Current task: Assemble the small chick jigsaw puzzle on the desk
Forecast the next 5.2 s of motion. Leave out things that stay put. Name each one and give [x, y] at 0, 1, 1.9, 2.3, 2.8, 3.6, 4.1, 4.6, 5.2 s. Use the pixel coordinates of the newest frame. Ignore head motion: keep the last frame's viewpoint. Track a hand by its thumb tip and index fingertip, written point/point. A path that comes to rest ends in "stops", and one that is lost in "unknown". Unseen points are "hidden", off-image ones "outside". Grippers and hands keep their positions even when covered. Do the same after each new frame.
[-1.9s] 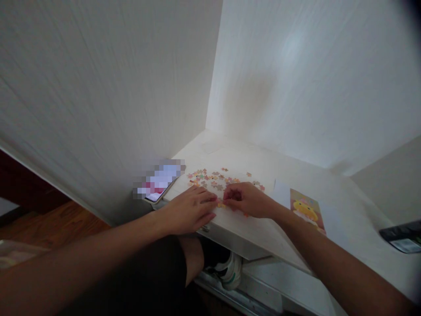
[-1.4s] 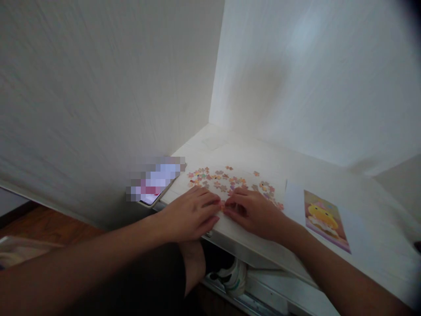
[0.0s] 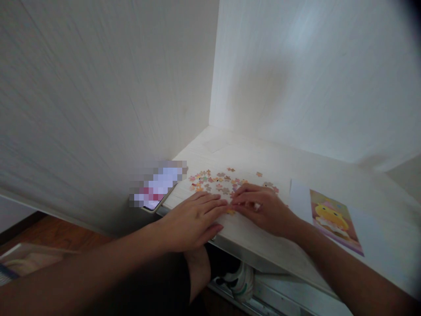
joined chick face puzzle section: [229, 210] [225, 206] [225, 206] [221, 207] [224, 206] [223, 207] [226, 213] stops
yellow puzzle piece with black eye: hidden hidden [207, 176] [221, 212] [228, 210] [221, 215] [217, 217] stops
left hand: [222, 229]/[230, 213] [197, 178]/[201, 173] [207, 179]/[210, 172] [216, 207]/[217, 207] [219, 213]/[223, 213] [222, 257]/[223, 214] [215, 229]/[222, 211] [214, 224]/[221, 214] [213, 223]/[220, 214]
right hand: [233, 210]/[229, 212] [260, 168]/[268, 181] [251, 175]/[257, 185] [230, 215]/[224, 212] [231, 214]/[226, 214] [231, 215]/[224, 215] [239, 191]/[231, 183] [237, 190]/[229, 187] [242, 190]/[233, 186]

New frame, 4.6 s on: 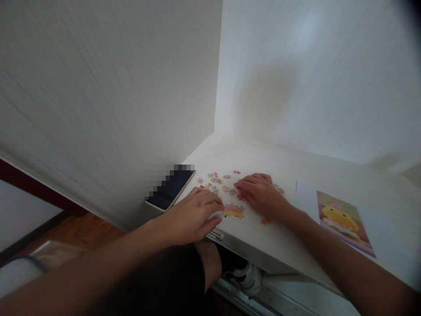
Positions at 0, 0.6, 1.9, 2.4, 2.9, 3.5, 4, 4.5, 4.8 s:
yellow puzzle piece: hidden [242, 188] [248, 189] [245, 194] [240, 202] [235, 211] [233, 214] [233, 214] [231, 210]
left hand: [221, 221]/[228, 213] [220, 220]/[226, 213] [221, 222]/[230, 215] [223, 224]/[226, 221] [224, 227]/[234, 222] stops
right hand: [242, 191]/[235, 188] [247, 191]/[238, 188] [251, 189]/[244, 188] [244, 195]/[242, 191] [240, 205]/[239, 202] [238, 213]/[238, 215] [236, 217]/[232, 217] [236, 219]/[234, 220] [235, 217]/[232, 214]

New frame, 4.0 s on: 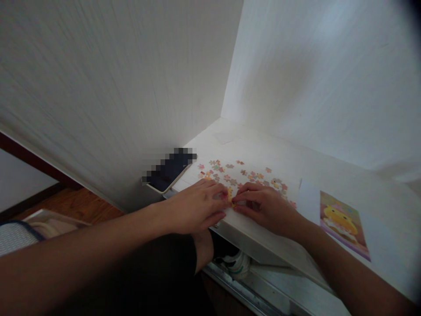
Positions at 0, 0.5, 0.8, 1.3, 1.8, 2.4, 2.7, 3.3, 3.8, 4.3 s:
joined chick face puzzle section: [230, 196] [230, 196] [230, 197] [231, 194] [230, 195] [230, 195] [231, 196] [229, 197] [230, 196] [238, 200]
yellow puzzle piece with black eye: hidden hidden hidden hidden [275, 180] [272, 183] [242, 195] [232, 202] [231, 201] [235, 201]
left hand: [224, 216]/[233, 209] [223, 215]/[231, 210] [225, 217]/[233, 210] [227, 212]/[225, 210] [219, 201]/[233, 195] [220, 203]/[232, 196] [222, 204]/[230, 202] [221, 204]/[228, 204] [222, 204]/[228, 204] [220, 200]/[231, 195]
right hand: [236, 207]/[231, 206] [235, 209]/[233, 210] [235, 207]/[232, 204] [277, 168]/[275, 168] [276, 183]/[275, 182] [272, 185]/[270, 184] [246, 197]/[245, 194] [236, 208]/[232, 209] [235, 207]/[233, 208] [264, 174]/[258, 169]

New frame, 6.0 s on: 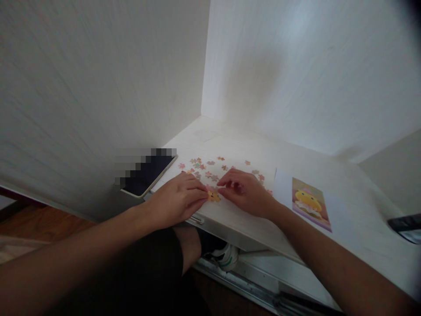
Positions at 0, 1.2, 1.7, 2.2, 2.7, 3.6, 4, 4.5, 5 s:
left hand: [207, 201]/[212, 200] [206, 210]/[210, 205] [205, 213]/[211, 206] [201, 212]/[213, 202] [200, 212]/[212, 199] [202, 213]/[214, 201] [202, 214]/[214, 203] stops
right hand: [220, 190]/[217, 188] [226, 189]/[218, 188] [246, 165]/[240, 163] [256, 157]/[259, 162] [263, 160]/[259, 160] [250, 165]/[245, 162] [254, 174]/[260, 173] [266, 194]/[272, 184] [260, 187]/[269, 183]

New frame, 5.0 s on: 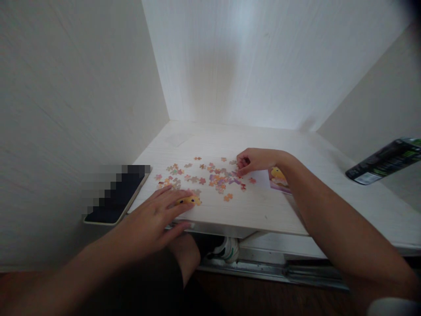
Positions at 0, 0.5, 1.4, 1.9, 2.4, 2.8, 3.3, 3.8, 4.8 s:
joined chick face puzzle section: [190, 198] [190, 198] [190, 198] [190, 198] [190, 198] [200, 198] stops
yellow puzzle piece with black eye: [193, 201] [193, 201] [193, 201] [193, 201] [193, 201] [201, 199] stops
purple puzzle piece: [232, 180] [222, 179] [227, 183] [231, 189] stops
left hand: [184, 223]/[195, 207] [185, 222]/[194, 206] [185, 223]/[195, 206] [184, 224]/[194, 205] [188, 225]/[196, 206] [193, 233]/[202, 204] [180, 210]/[181, 206] [173, 206]/[172, 209] [178, 210]/[182, 206]
right hand: [239, 176]/[245, 171] [223, 181]/[228, 177] [229, 184]/[228, 183] [226, 165]/[226, 165] [224, 159]/[223, 161] [223, 162]/[221, 164] [221, 162]/[218, 163] [208, 171]/[201, 167] [212, 165]/[208, 161]

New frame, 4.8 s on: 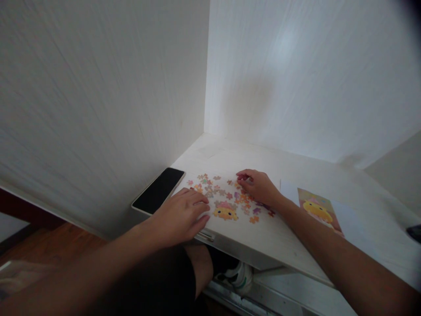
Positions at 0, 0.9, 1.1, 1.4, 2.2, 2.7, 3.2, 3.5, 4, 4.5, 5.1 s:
left hand: [208, 217]/[211, 214] [211, 227]/[220, 215] [213, 232]/[222, 214] [220, 241]/[224, 211] [226, 255]/[226, 211] [221, 244]/[215, 204] [217, 245]/[214, 207] [218, 269]/[223, 221] [224, 270]/[232, 226] [221, 261]/[227, 222] [218, 261]/[231, 226]
right hand: [241, 181]/[237, 177] [246, 179]/[240, 177] [246, 179]/[241, 178] [246, 180]/[241, 179] [246, 180]/[242, 180] [246, 180]/[242, 180] [248, 180]/[243, 179] [250, 178]/[244, 178] stops

